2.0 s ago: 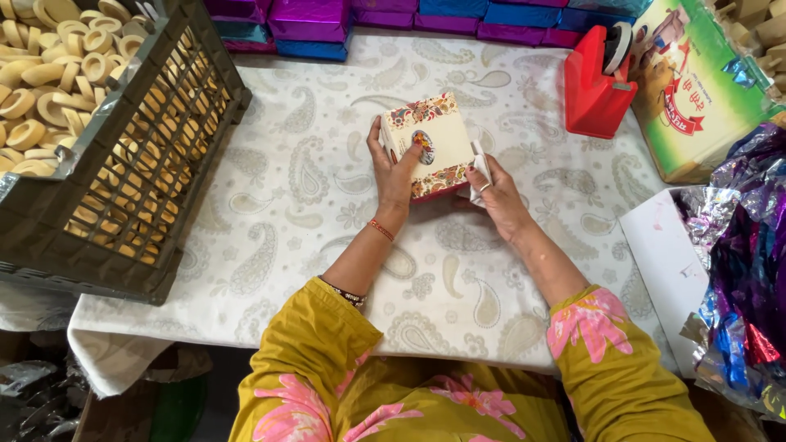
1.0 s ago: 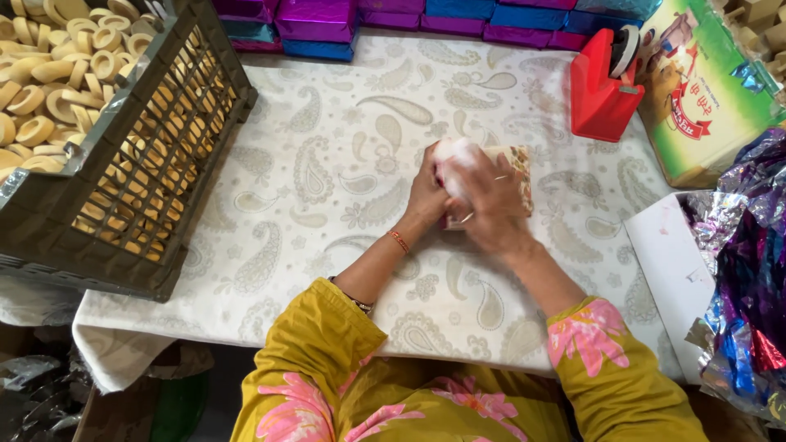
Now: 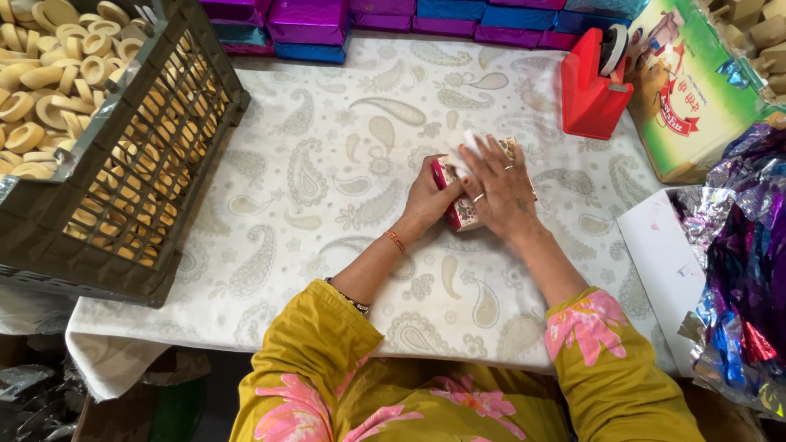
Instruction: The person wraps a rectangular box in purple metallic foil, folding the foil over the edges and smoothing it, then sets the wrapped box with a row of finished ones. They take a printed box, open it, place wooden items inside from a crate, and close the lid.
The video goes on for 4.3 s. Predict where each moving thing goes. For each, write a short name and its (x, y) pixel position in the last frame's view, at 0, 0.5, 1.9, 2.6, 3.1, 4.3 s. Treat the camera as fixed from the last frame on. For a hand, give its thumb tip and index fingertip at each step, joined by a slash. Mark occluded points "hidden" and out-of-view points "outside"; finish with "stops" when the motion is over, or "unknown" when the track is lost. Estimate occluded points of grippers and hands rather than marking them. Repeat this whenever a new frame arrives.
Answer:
printed cream and pink box lid: (473, 190) (457, 170) (474, 158) (474, 184) stops
white wiping cloth: (467, 152) (503, 151) (527, 149) (534, 139) (486, 147) (519, 153)
left hand: (463, 183)/(445, 160) (445, 166)/(429, 141) (431, 154)/(404, 132) (461, 177)/(431, 130) (481, 204)/(467, 154) (463, 178)/(443, 143)
right hand: (460, 179)/(460, 145) (501, 150)/(490, 149) (523, 146)/(513, 137) (529, 145)/(536, 132) (484, 170)/(484, 148) (529, 146)/(511, 145)

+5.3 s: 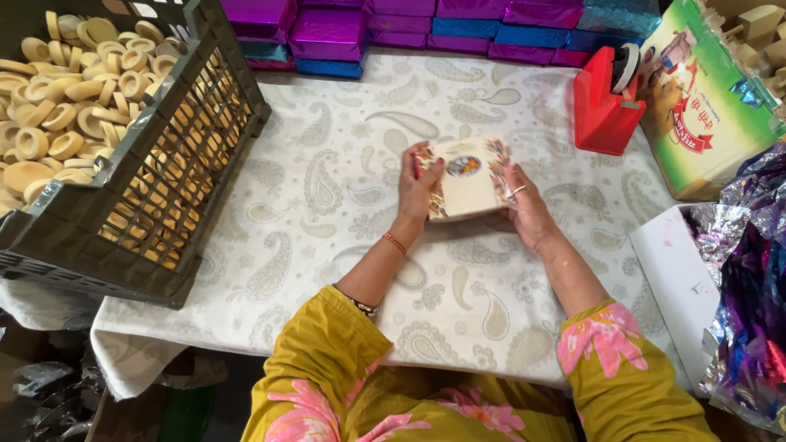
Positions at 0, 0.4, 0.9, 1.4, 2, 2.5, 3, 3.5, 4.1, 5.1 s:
printed cream and pink box lid: (464, 179) (454, 168) (461, 193) (464, 175) (483, 178) (465, 196) (475, 177) (474, 185) (476, 191) (480, 174)
white wiping cloth: (536, 158) (538, 155) (471, 166) (511, 160) (537, 154) (506, 163) (535, 156) (541, 154) (516, 151) (530, 151)
left hand: (441, 162)/(428, 143) (428, 156)/(413, 142) (462, 179)/(444, 160) (447, 164)/(432, 145) (442, 163)/(438, 174) (447, 174)/(435, 150) (436, 165)/(426, 165) (459, 180)/(441, 155) (468, 192)/(446, 160) (470, 193)/(440, 154)
right hand: (515, 167)/(491, 164) (544, 158)/(530, 152) (461, 196)/(470, 156) (509, 168)/(502, 164) (524, 158)/(523, 149) (503, 172)/(490, 163) (517, 164)/(515, 159) (525, 165)/(541, 151) (503, 171)/(516, 141) (530, 162)/(513, 152)

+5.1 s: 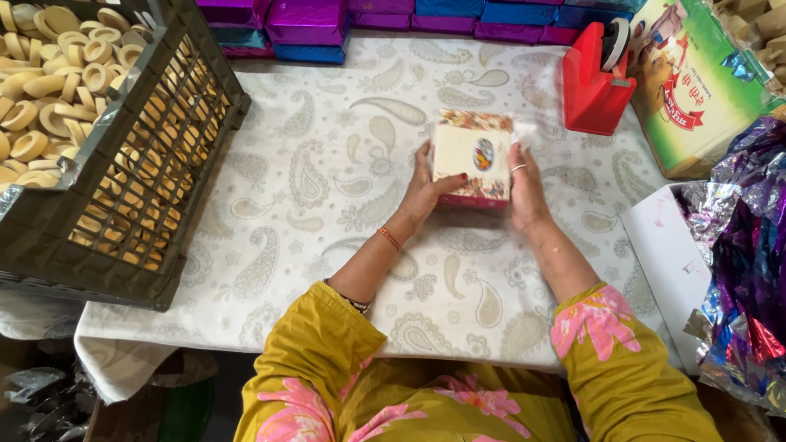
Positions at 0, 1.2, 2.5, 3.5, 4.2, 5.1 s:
printed cream and pink box lid: (473, 158) (463, 184) (448, 159) (458, 154) stops
white wiping cloth: (523, 133) (496, 136) (556, 156) stops
left hand: (463, 178)/(431, 139) (459, 175)/(442, 151) (429, 153)/(405, 127) (472, 192)/(428, 118) (470, 191)/(432, 120) (440, 156)/(405, 121)
right hand: (523, 143)/(506, 134) (493, 163)/(507, 135) (469, 174)/(487, 133) (462, 193)/(473, 144) (462, 192)/(474, 146) (473, 172)/(479, 153)

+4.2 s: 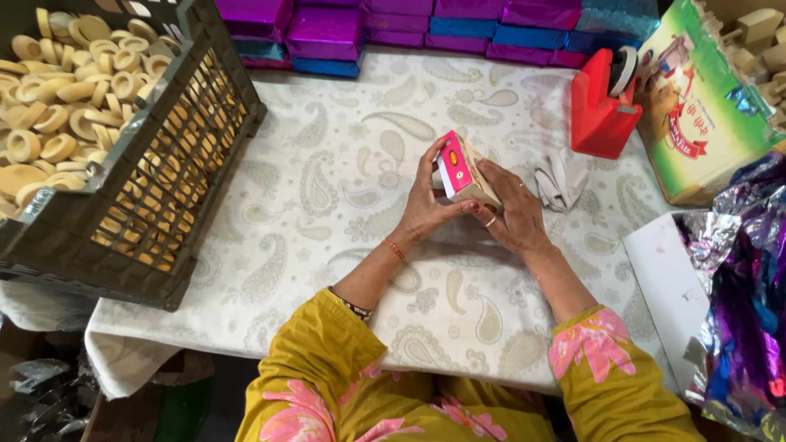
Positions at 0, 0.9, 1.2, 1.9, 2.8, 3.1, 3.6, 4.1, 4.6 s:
printed cream and pink box lid: (465, 172) (462, 172) (465, 176) (476, 167) (473, 168) (507, 142) (673, 137) (679, 149) (682, 136)
white box base: (445, 177) (451, 185) (458, 194) (462, 185) (463, 187) (467, 183) (461, 182) (472, 184) (482, 193)
left hand: (477, 208)/(444, 138) (449, 173)/(416, 138) (443, 172)/(421, 137) (451, 172)/(429, 135) (445, 173)/(424, 134) (449, 176)/(433, 136) (442, 173)/(435, 142) (445, 174)/(441, 151) (456, 184)/(449, 164)
right hand: (470, 209)/(483, 165) (481, 190)/(488, 172) (483, 199)/(485, 163) (497, 190)/(485, 165) (503, 187)/(489, 163) (540, 168)/(522, 153) (684, 171)/(674, 157) (701, 190)/(686, 172) (657, 161)/(676, 168)

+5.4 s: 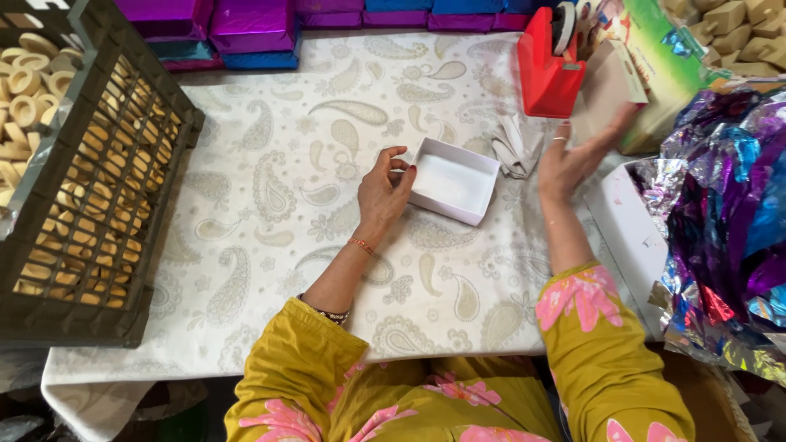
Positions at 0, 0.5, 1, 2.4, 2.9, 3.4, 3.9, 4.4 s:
left hand: (412, 171)/(404, 152) (411, 166)/(404, 150) (420, 165)/(419, 152) (403, 174)/(406, 165) (403, 177)/(404, 170) stops
right hand: (565, 121)/(630, 108) (555, 27)/outside outside outside outside outside outside (713, 19)/outside

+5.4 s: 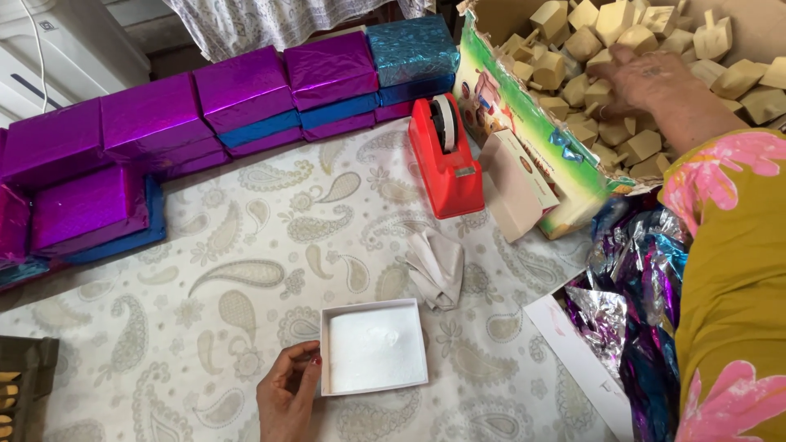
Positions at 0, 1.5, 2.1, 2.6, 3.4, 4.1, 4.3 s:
wooden spinning top: hidden (630, 58) (628, 65) (617, 63) (617, 65) (611, 72) (602, 53)
right hand: (602, 119)/(593, 69) (621, 84)/(630, 38) (613, 88)/(628, 55) (597, 79)/(616, 52) (589, 89)/(607, 41) (591, 97)/(615, 58) (596, 65)/(611, 39)

